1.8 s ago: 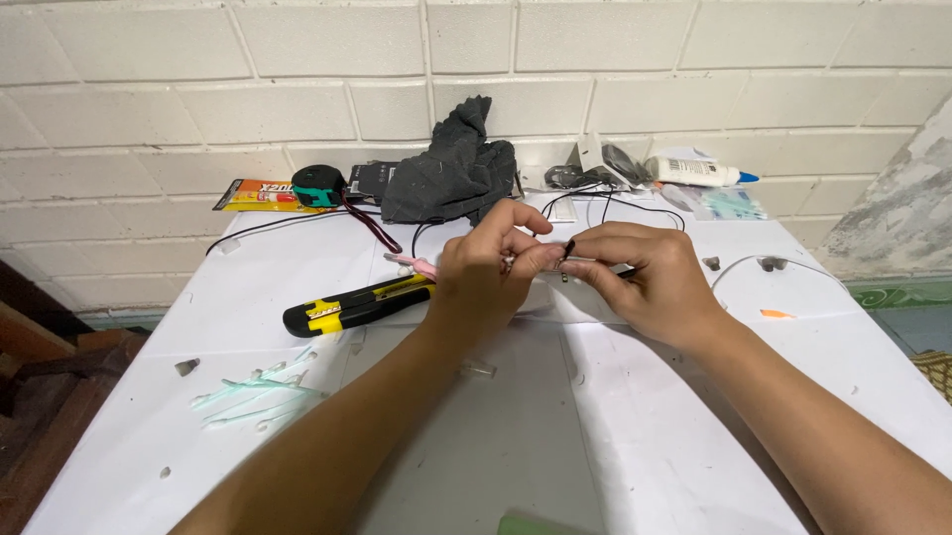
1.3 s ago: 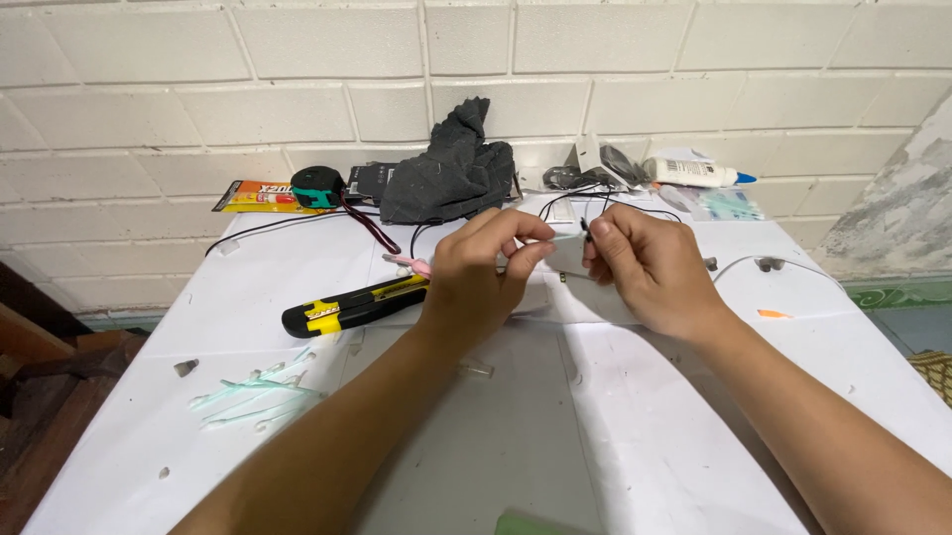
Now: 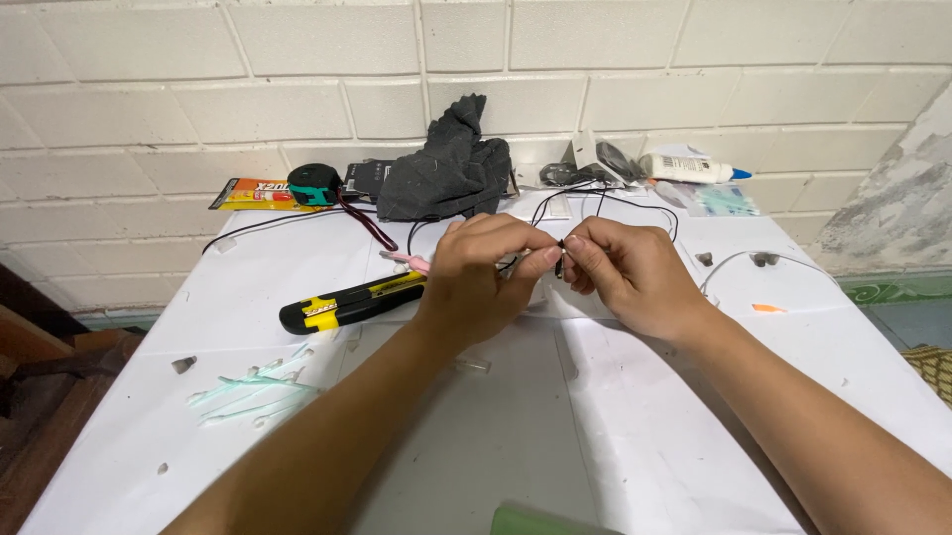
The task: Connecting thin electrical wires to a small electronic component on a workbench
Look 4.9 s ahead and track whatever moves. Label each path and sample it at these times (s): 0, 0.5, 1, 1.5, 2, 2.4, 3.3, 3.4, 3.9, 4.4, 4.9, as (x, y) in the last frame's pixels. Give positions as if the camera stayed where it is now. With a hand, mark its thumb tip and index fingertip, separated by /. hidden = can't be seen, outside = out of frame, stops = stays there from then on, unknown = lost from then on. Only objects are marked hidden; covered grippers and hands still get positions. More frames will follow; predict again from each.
small black plastic strip component: (561, 256) (541, 251) (539, 231) (555, 246) (555, 246) (557, 241) (571, 231) (572, 232) (579, 220) (558, 249) (557, 253)
white cotton swab: hidden hidden (505, 226) (522, 235) (549, 244) (531, 241) (551, 237) (552, 238) (528, 218) (526, 228) (525, 233)
left hand: (556, 245)/(555, 256) (522, 216)/(522, 243) (528, 221)/(523, 223) (541, 233)/(538, 235) (547, 243)/(545, 244) (545, 243)/(541, 242) (534, 238)/(543, 241) (533, 237)/(545, 242) (522, 218)/(519, 221) (535, 229)/(535, 226) (534, 236)/(535, 229)
right hand: (571, 236)/(566, 267) (580, 231)/(576, 265) (599, 213)/(589, 244) (576, 233)/(573, 262) (555, 267)/(561, 228) (563, 255)/(560, 233) (573, 249)/(573, 226) (573, 248)/(573, 223) (579, 238)/(577, 211) (554, 281)/(555, 226) (550, 288)/(548, 223)

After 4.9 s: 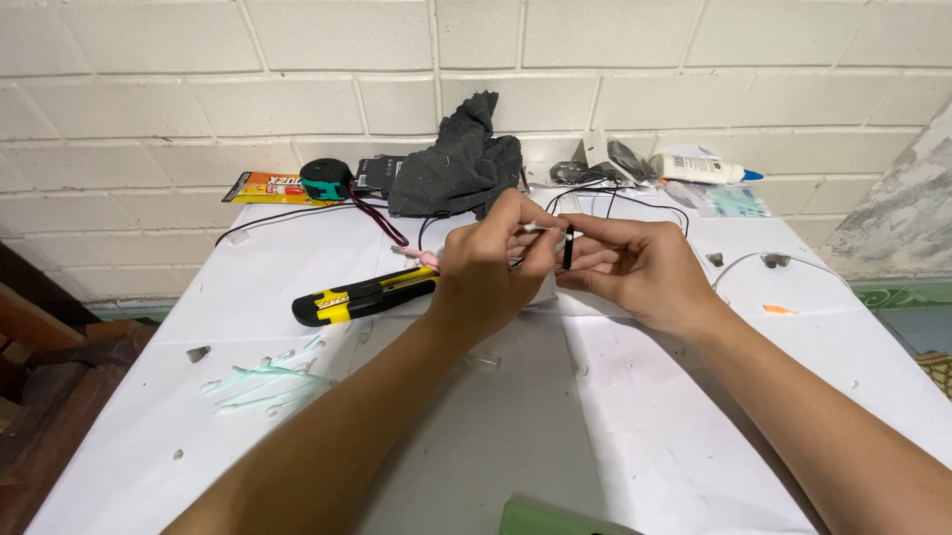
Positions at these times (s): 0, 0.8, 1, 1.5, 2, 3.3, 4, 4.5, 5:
small black plastic strip component: (568, 250) (567, 253) (573, 240) (571, 248) (567, 249) (576, 235) hidden hidden (605, 262)
white cotton swab: (537, 229) (533, 236) (531, 244) (538, 242) (555, 239) (564, 240) hidden hidden (608, 202)
left hand: (547, 232)/(548, 225) (550, 234)/(539, 227) (556, 239)/(537, 236) (551, 236)/(555, 239) (554, 235)/(548, 242) (555, 241)/(551, 244) (564, 259)/(564, 270) (537, 257)/(558, 257) (595, 241)/(612, 208)
right hand: (561, 285)/(560, 220) (567, 281)/(565, 227) (570, 267)/(574, 211) (571, 273)/(569, 219) (566, 274)/(568, 219) (576, 257)/(577, 222) (610, 240)/(599, 230) (629, 236)/(610, 213) (620, 261)/(608, 247)

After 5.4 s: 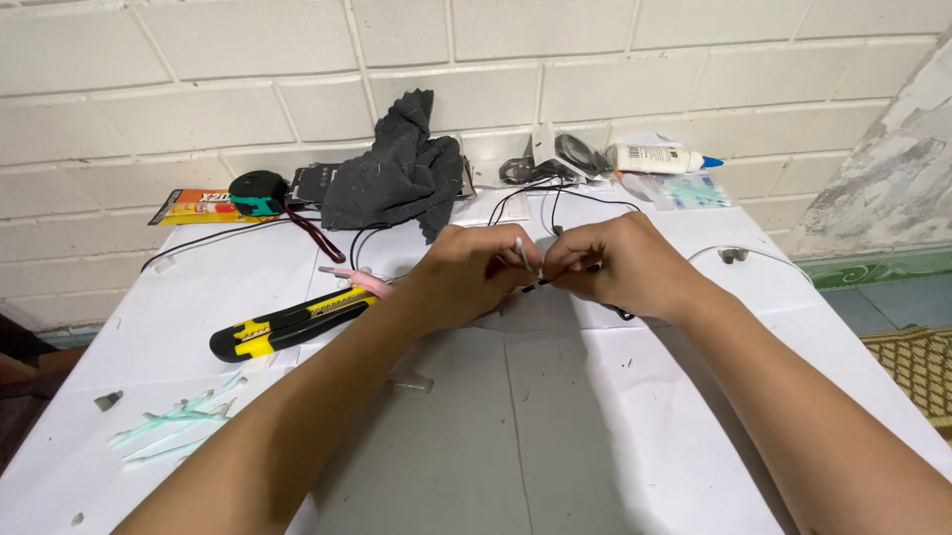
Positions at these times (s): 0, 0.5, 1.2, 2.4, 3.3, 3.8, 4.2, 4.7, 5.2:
small black plastic strip component: (533, 285) (533, 287) (531, 288) (535, 289) (528, 291) (561, 283) (549, 281) (540, 295) (537, 298)
white cotton swab: (522, 253) (524, 261) (527, 259) (523, 262) (483, 242) (442, 201) (516, 246) (514, 253) (512, 258)
left hand: (533, 276)/(533, 271) (531, 282)/(527, 284) (524, 279)/(516, 277) (533, 282)/(530, 277) (497, 264)/(509, 256) (457, 222)/(474, 203) (530, 262)/(537, 257) (529, 267)/(529, 268) (529, 286)/(531, 286)
right hand: (556, 280)/(546, 272) (565, 282)/(547, 251) (557, 281)/(525, 241) (557, 286)/(528, 242) (576, 314)/(535, 267) (571, 282)/(562, 264) (567, 283)/(566, 284) (564, 313)/(560, 314) (562, 318)/(553, 322)

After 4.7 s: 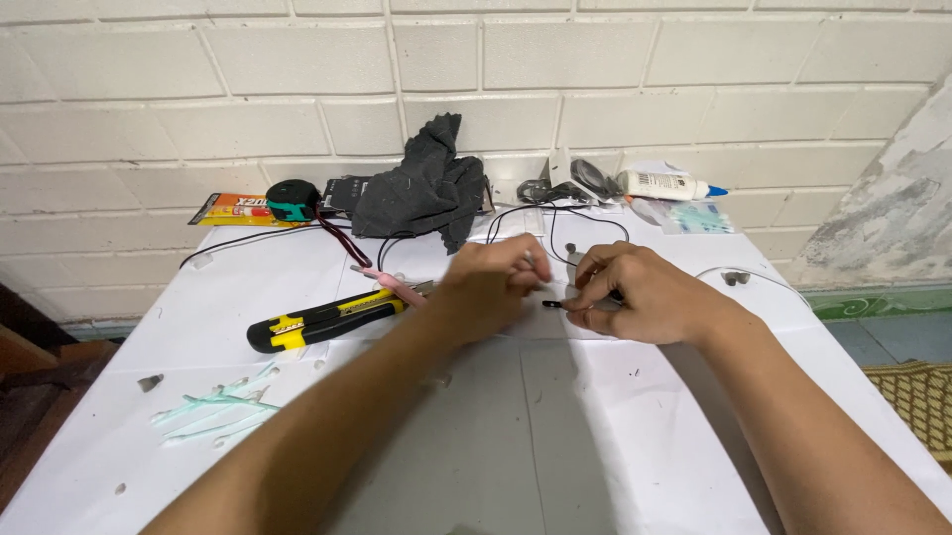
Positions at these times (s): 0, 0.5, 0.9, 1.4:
left hand: (546, 279)/(546, 279) (545, 296)/(547, 296) (530, 308)/(534, 299) (519, 302)/(521, 305)
right hand: (578, 322)/(573, 323) (575, 326)/(566, 331) (572, 327)/(561, 331) (585, 302)/(564, 288)

